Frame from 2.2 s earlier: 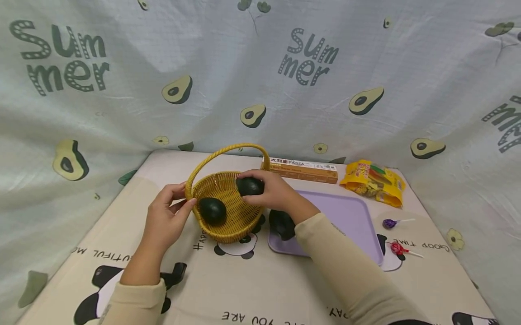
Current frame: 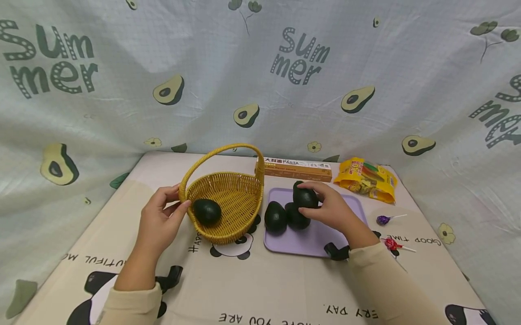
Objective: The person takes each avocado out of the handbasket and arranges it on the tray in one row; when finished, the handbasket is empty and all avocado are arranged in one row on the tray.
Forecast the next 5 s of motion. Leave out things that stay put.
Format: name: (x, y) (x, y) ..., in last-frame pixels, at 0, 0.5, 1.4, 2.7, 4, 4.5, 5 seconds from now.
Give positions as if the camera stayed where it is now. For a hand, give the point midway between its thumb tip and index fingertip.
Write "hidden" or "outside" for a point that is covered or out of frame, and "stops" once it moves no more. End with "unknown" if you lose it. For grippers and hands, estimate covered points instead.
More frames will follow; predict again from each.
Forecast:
dark green avocado: (305, 197) (314, 201) (322, 209) (322, 215) stops
right hand: (294, 198) (304, 201) (314, 208) (315, 212) (306, 197) (293, 195) (277, 193)

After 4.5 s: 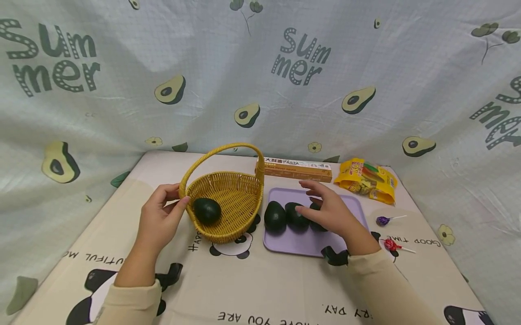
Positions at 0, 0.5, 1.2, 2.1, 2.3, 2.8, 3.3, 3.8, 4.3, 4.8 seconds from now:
right hand: (293, 195) (277, 192) (251, 196) (230, 197) (226, 196) (218, 194) (209, 193) (202, 196) (199, 200) (194, 205)

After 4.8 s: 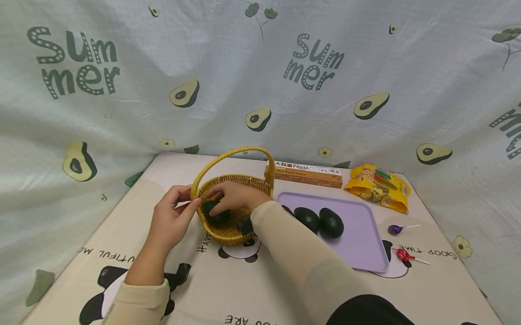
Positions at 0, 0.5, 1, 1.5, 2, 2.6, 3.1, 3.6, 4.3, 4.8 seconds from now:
dark green avocado: (216, 212) (215, 212) (218, 211) (222, 201) (231, 197) (245, 200) (264, 207) (281, 207) (312, 206) (331, 206)
right hand: (205, 207) (205, 210) (207, 208) (207, 198) (217, 194) (233, 198) (253, 207) (270, 208) (300, 205) (321, 203)

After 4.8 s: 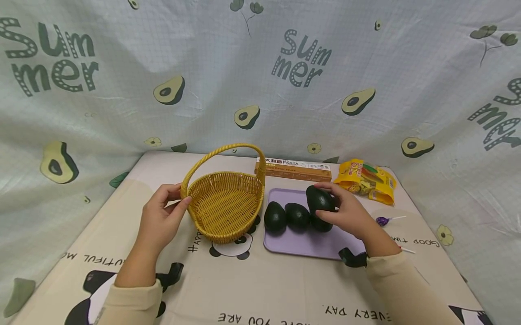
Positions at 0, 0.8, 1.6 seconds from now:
dark green avocado: (321, 201) (345, 208) (345, 220)
right hand: (311, 199) (335, 205) (336, 217)

